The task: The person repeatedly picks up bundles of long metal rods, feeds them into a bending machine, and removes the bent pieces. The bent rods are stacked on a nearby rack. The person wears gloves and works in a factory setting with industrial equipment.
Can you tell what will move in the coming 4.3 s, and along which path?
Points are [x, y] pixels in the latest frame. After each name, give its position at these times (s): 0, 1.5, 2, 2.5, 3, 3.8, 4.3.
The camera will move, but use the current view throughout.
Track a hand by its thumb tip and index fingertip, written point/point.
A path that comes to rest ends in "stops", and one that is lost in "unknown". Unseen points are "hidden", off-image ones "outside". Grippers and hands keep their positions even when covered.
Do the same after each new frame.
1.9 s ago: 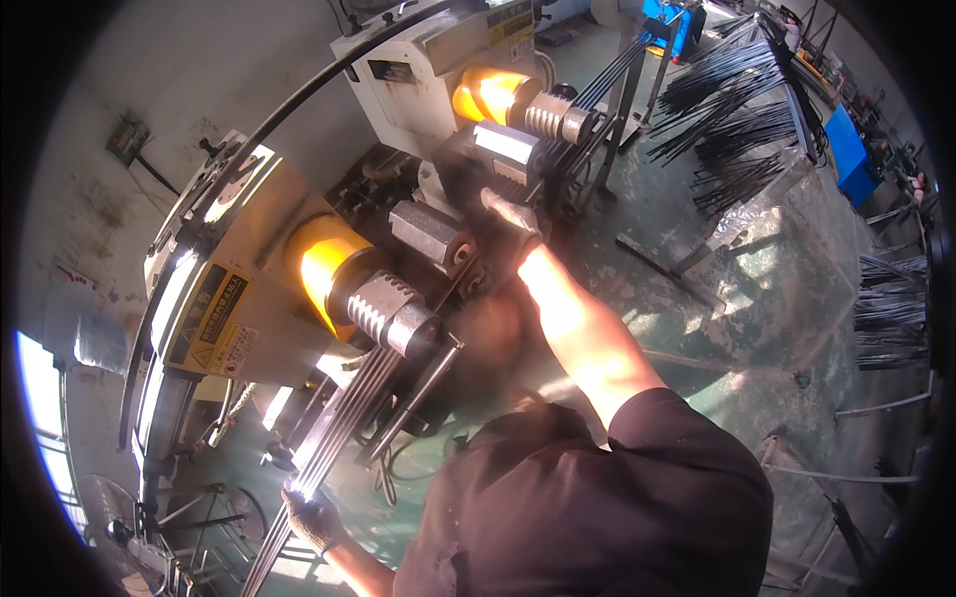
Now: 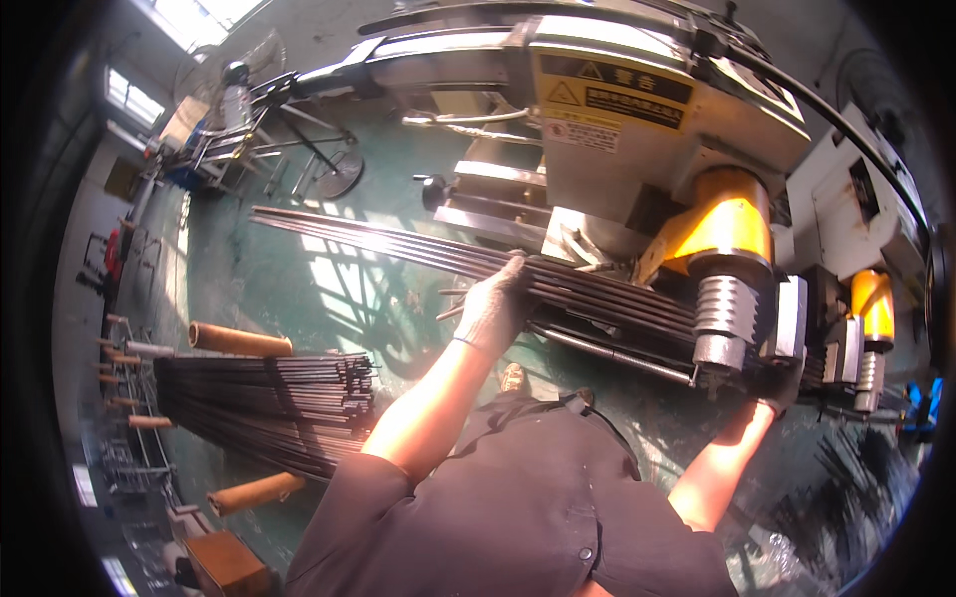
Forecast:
bundle of long metal rods: [777, 358] [751, 341] [797, 355] stops
left hand: [512, 260]/[523, 257] [258, 211]/[273, 207] [254, 214]/[269, 208] [346, 287]/[366, 287] [463, 319]/[475, 314] [560, 365]/[555, 365] [509, 350]/[525, 352]
right hand: [785, 350]/[773, 355] [683, 458]/[684, 446] [658, 445]/[649, 452] [647, 450]/[639, 456] [677, 453]/[668, 458] [715, 419]/[707, 425] [665, 484]/[659, 493]

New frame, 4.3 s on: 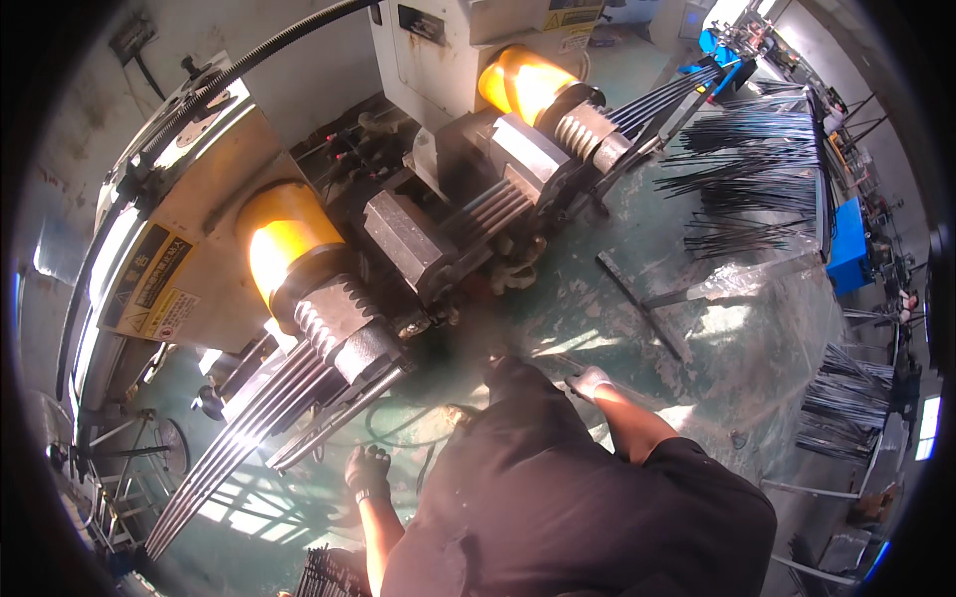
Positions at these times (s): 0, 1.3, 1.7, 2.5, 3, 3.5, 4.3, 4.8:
bundle of long metal rods: [481, 218] [508, 211] [539, 211] [510, 224] [509, 226] [513, 224] [549, 238] [482, 229]
left hand: [355, 448]/[365, 436] [99, 446]/[91, 424] [52, 353]/[45, 329] unknown
right hand: [568, 379]/[575, 387] [608, 81]/[639, 55] outside outside outside outside outside [557, 212]/[559, 202]

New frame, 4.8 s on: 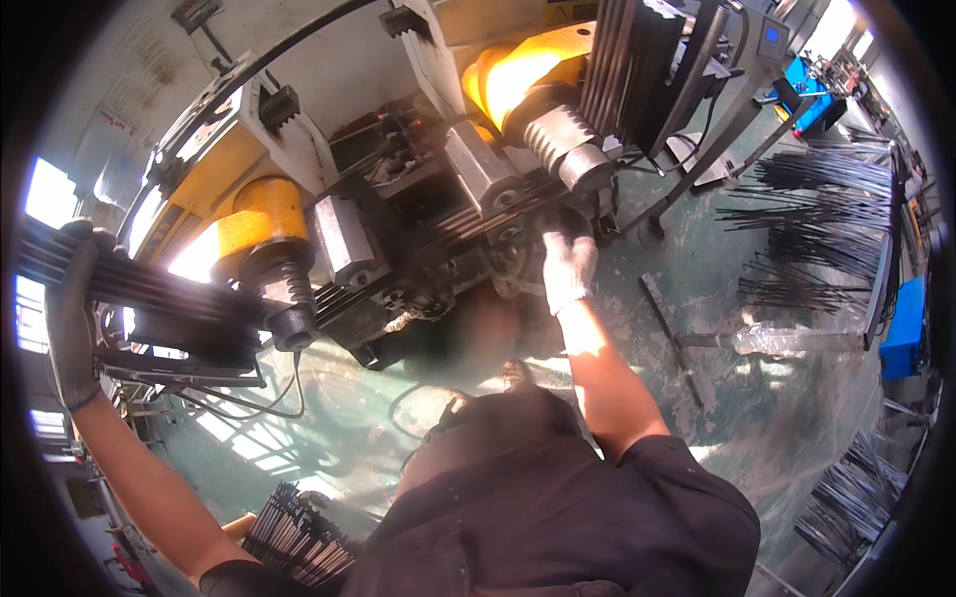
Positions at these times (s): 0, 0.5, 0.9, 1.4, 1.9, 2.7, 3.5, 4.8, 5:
bundle of long metal rods: [442, 234] [452, 232] [527, 296] [801, 402] [866, 368] [897, 328] [907, 313] hidden hidden
left hand: [84, 247]/[94, 230] [80, 265]/[90, 248] [106, 427]/[89, 390] [462, 453]/[467, 447] [650, 440]/[642, 440] [669, 421]/[657, 411] [541, 533]/[529, 524] [297, 501]/[295, 496] [273, 492]/[272, 487]
right hand: [548, 226]/[559, 215] [528, 202]/[525, 201] [589, 245]/[582, 247] [824, 334]/[816, 340] [874, 294]/[876, 293] [886, 276]/[886, 270] [711, 407]/[713, 400] [326, 408]/[330, 394] [333, 392]/[340, 381]

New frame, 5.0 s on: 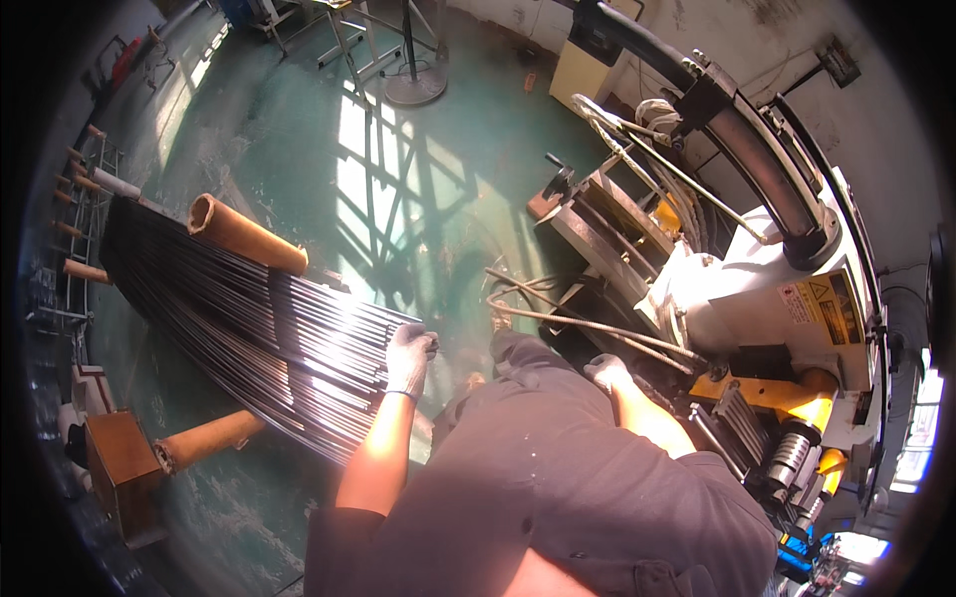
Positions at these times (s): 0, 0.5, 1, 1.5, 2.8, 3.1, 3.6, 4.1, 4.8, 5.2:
left hand: [426, 339]/[424, 327] [430, 233]/[425, 229] [375, 141]/[375, 141] [369, 101]/[372, 105] [530, 21]/[535, 25] [583, 32]/[586, 36] [657, 65]/[659, 69] [691, 74]/[690, 78] [718, 83]/[720, 83] [718, 86]/[721, 87]
right hand: [585, 367]/[590, 363] [550, 243]/[555, 243] [529, 198]/[537, 204] [495, 190]/[505, 202] [476, 128]/[471, 138] [542, 114]/[538, 125] [650, 87]/[652, 98] [686, 127]/[685, 135] [701, 259]/[695, 268] [696, 287]/[701, 308]

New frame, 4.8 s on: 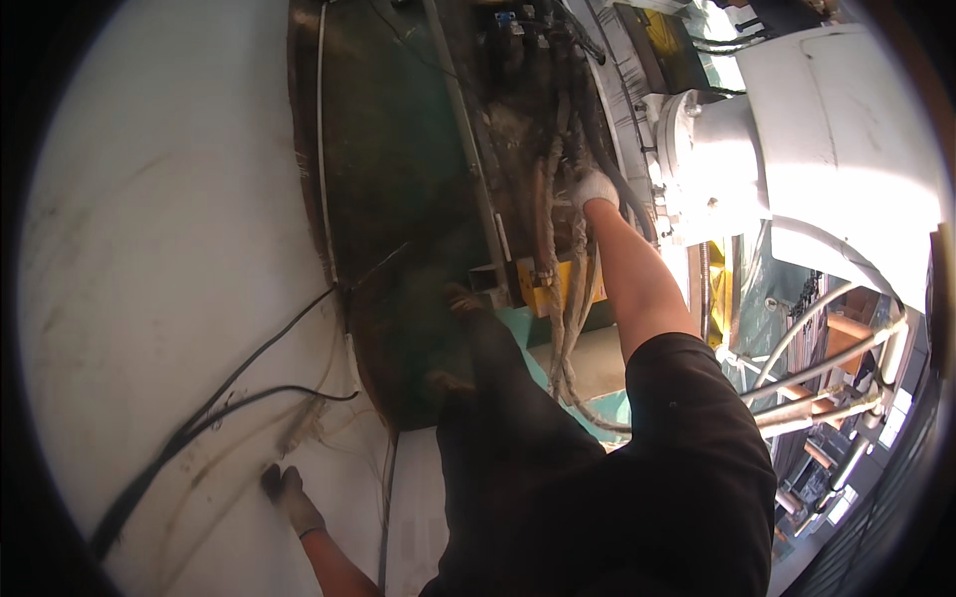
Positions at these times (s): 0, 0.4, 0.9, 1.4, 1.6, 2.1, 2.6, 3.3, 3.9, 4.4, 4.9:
beige power strip: [296, 430] [302, 419] [312, 413] [321, 428] [341, 432] [364, 430] [351, 433] [348, 433] [343, 424] [343, 427] [299, 417]
black power plug with cord: hidden hidden [566, 137] [416, 337] [377, 418] [379, 443] [371, 446] [362, 438] [358, 428] [359, 427] [308, 422]
left hand: [289, 473]/[270, 465] [289, 465]/[268, 455] [300, 442]/[292, 438] [307, 430]/[312, 440] [312, 429]/[321, 441] [348, 436]/[345, 438] [342, 436]/[335, 442] [336, 433]/[333, 440] [352, 439]/[341, 433] [352, 442]/[341, 435] [363, 483]/[351, 471]
right hand: [571, 179]/[579, 173] [561, 145]/[578, 119] [560, 142]/[574, 138] [417, 334]/[423, 319] [378, 418]/[378, 397] [380, 450]/[383, 430] [374, 449]/[380, 434] [365, 438]/[371, 431] [362, 433]/[363, 418] [360, 433]/[364, 419] [434, 418]/[436, 400]

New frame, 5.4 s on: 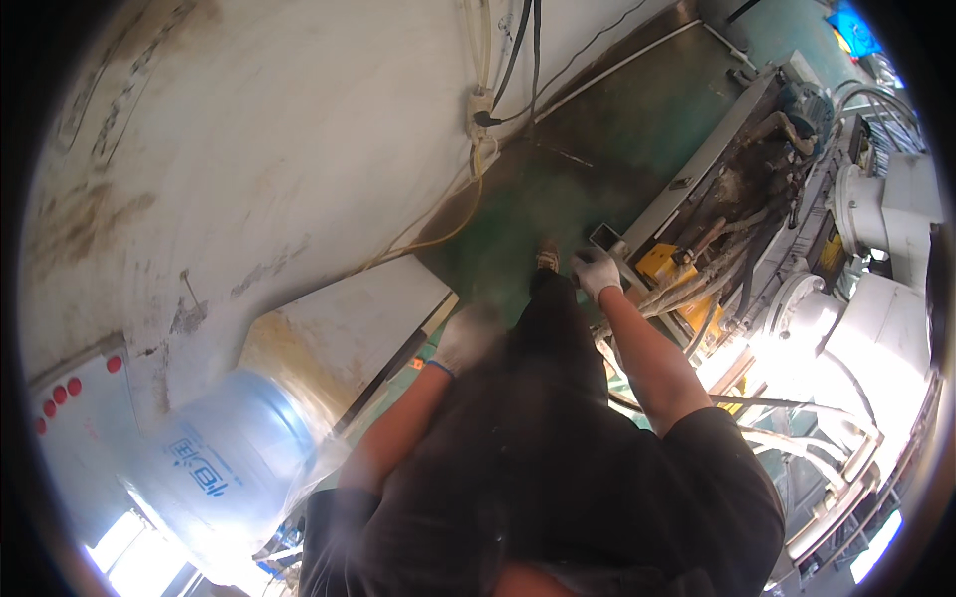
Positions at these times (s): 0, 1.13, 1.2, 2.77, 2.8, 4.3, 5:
left hand: [500, 330]/[496, 314] [492, 418]/[496, 409] [501, 427]/[506, 417] [610, 510]/[613, 501] [612, 511]/[614, 502] [766, 474]/[765, 467] [814, 455]/[813, 453]
right hand: [573, 258]/[578, 255] [577, 450]/[582, 445] [577, 462]/[582, 459] [621, 558]/[623, 555] [621, 559]/[621, 555] [691, 515]/[711, 513] [708, 499]/[705, 498]

